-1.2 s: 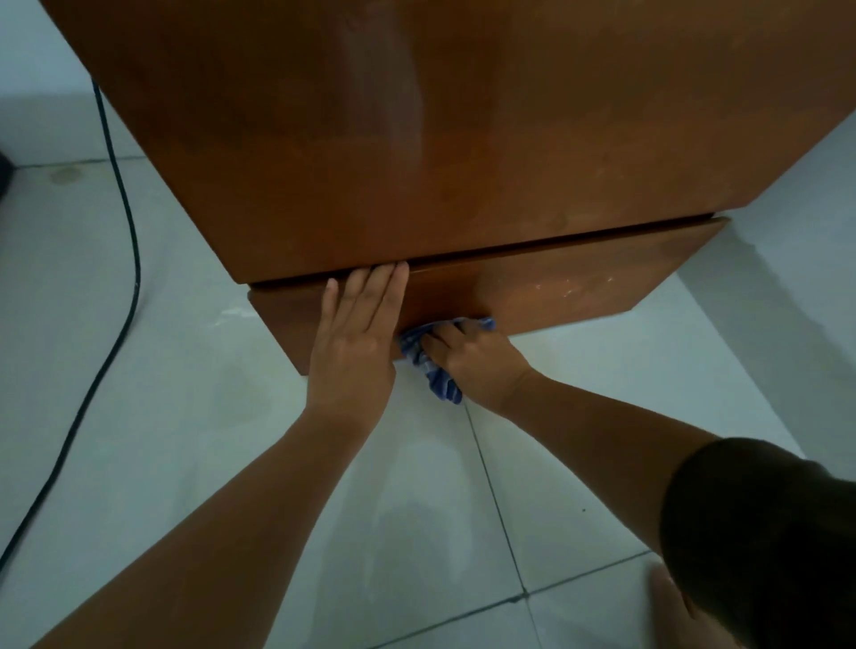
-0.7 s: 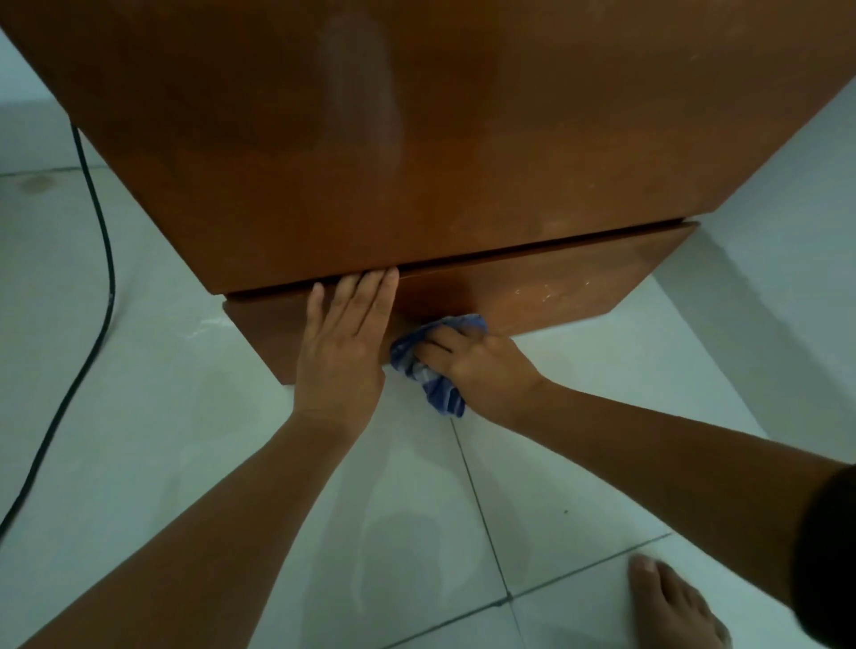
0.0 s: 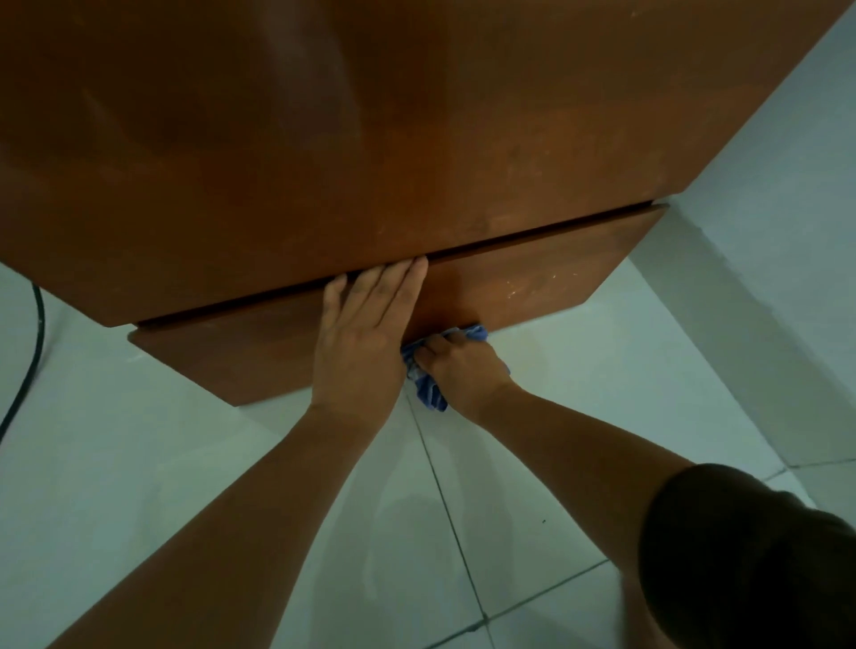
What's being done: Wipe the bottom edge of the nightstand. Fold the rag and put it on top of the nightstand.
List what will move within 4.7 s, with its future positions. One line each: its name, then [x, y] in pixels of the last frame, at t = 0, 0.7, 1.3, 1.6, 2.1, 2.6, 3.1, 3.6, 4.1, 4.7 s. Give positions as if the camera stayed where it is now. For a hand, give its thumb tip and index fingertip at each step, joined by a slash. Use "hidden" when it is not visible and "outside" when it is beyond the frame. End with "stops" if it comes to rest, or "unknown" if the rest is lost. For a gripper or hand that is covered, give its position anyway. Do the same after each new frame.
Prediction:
blue plaid rag: [428, 364] [487, 296] [474, 353] [534, 310] [510, 337] [569, 302] [574, 309] [564, 340] [619, 323] hidden
left hand: [382, 335]/[411, 259] [403, 331]/[433, 255] [446, 315]/[476, 243] [478, 321]/[491, 245] [498, 286]/[529, 231] [506, 291]/[534, 234] [559, 278]/[569, 229] [532, 293]/[568, 217] [621, 248]/[667, 308] unknown
right hand: [443, 381]/[432, 371] [498, 291]/[490, 286] [476, 351]/[463, 340] [538, 309]/[530, 299] [514, 339]/[505, 332] [574, 308]/[563, 300] [572, 312]/[567, 313] [576, 338]/[561, 326] [660, 307]/[603, 259] unknown

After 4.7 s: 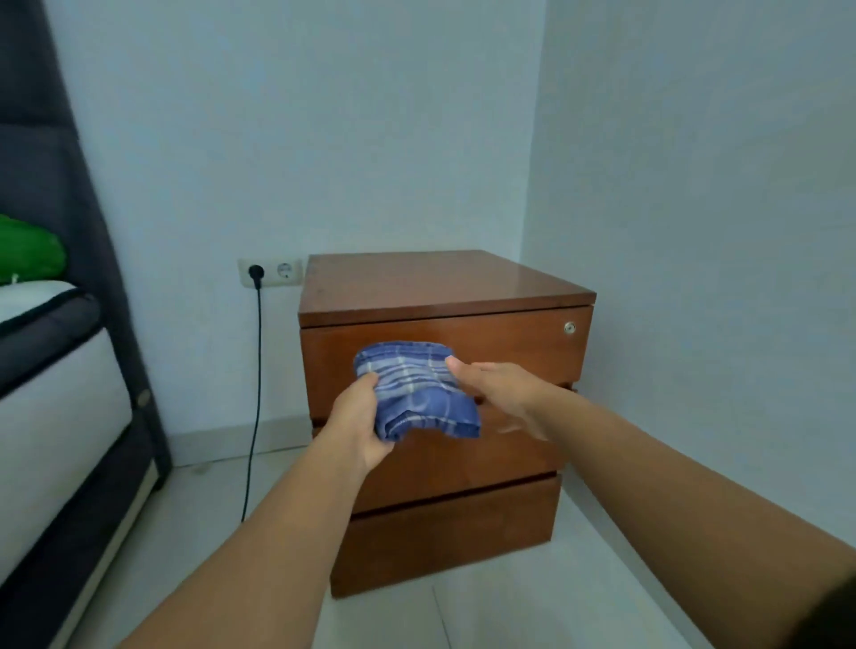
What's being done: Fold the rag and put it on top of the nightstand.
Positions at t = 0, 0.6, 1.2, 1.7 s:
blue plaid rag: [416, 389] [360, 293] [346, 283] [341, 287]
left hand: [380, 373]/[402, 379] [327, 281]/[339, 295] [327, 278]/[314, 271] [331, 290]/[320, 280]
right hand: [442, 360]/[456, 377] [383, 276]/[393, 274] [362, 269]/[369, 259] [348, 286]/[354, 278]

